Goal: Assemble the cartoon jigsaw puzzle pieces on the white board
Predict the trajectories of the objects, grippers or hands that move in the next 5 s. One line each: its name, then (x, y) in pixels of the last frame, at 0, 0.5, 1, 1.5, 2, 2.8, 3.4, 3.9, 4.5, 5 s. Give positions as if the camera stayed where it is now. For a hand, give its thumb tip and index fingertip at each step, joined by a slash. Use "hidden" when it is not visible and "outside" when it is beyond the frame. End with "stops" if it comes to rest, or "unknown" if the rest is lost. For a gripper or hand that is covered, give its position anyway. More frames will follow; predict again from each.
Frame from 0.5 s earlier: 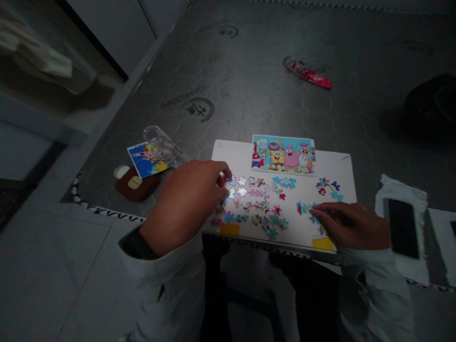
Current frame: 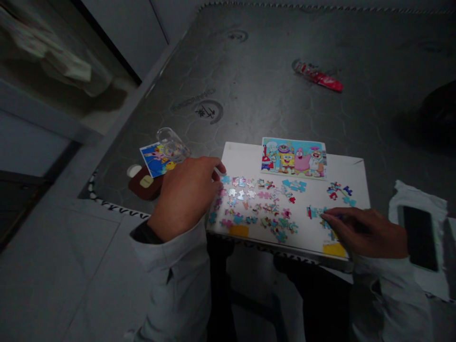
left hand: (215, 181)/(222, 175) (228, 181)/(233, 177) (244, 176)/(241, 174) (264, 193)/(264, 189) (250, 198)/(253, 196) (239, 187)/(241, 185) (240, 187)/(241, 186) (233, 188)/(231, 194) (230, 184)/(230, 186) (246, 177)/(245, 176)

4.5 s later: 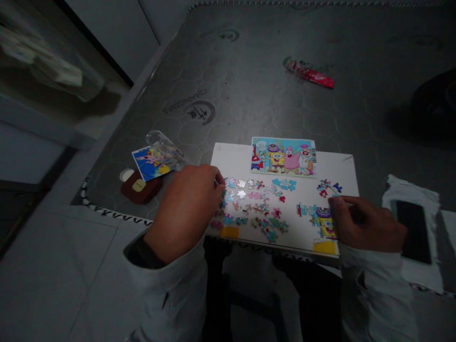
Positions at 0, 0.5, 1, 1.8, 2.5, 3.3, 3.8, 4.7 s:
small red and turquoise jigsaw piece: (260, 183) (260, 183) (260, 185) hidden hidden (299, 211) stops
left hand: (219, 185)/(220, 187) (234, 178)/(235, 177) (258, 187)/(258, 186) (285, 197)/(295, 198) (297, 212)/(295, 216) (294, 212)/(292, 196) (281, 198)/(275, 189) (240, 179)/(242, 180)
right hand: (332, 201)/(336, 198) (330, 201)/(334, 199) (334, 198)/(332, 201) (334, 199)/(330, 203) (316, 212)/(309, 207) (310, 213)/(305, 208) (311, 213)/(306, 208) (330, 214)/(316, 209)

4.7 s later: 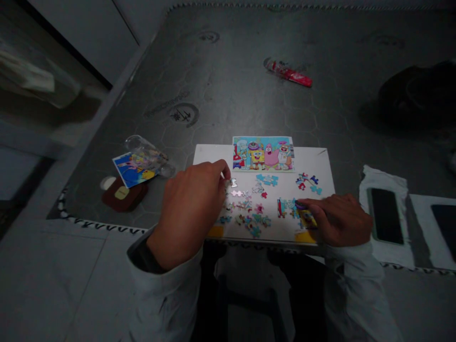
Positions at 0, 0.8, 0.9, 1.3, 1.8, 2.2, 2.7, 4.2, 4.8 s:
left hand: (220, 179)/(224, 179) (218, 181)/(225, 180) (218, 182)/(225, 181) (217, 182)/(225, 180) (218, 178)/(226, 175) (217, 179)/(225, 175) (220, 180)/(227, 176) (247, 187)/(242, 187) (243, 184)/(242, 181)
right hand: (307, 206)/(297, 203) (313, 202)/(299, 198) (316, 201)/(300, 196) (326, 197)/(307, 194) (332, 194)/(308, 194) stops

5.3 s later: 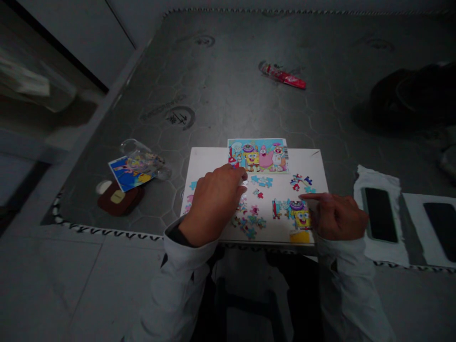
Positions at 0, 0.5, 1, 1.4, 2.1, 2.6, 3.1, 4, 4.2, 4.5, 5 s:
left hand: (241, 187)/(244, 179) (241, 187)/(244, 180) (241, 188)/(242, 182) (244, 188)/(239, 181) (240, 188)/(239, 181) (242, 187)/(241, 180) (244, 187)/(242, 180) (251, 190)/(241, 184) stops

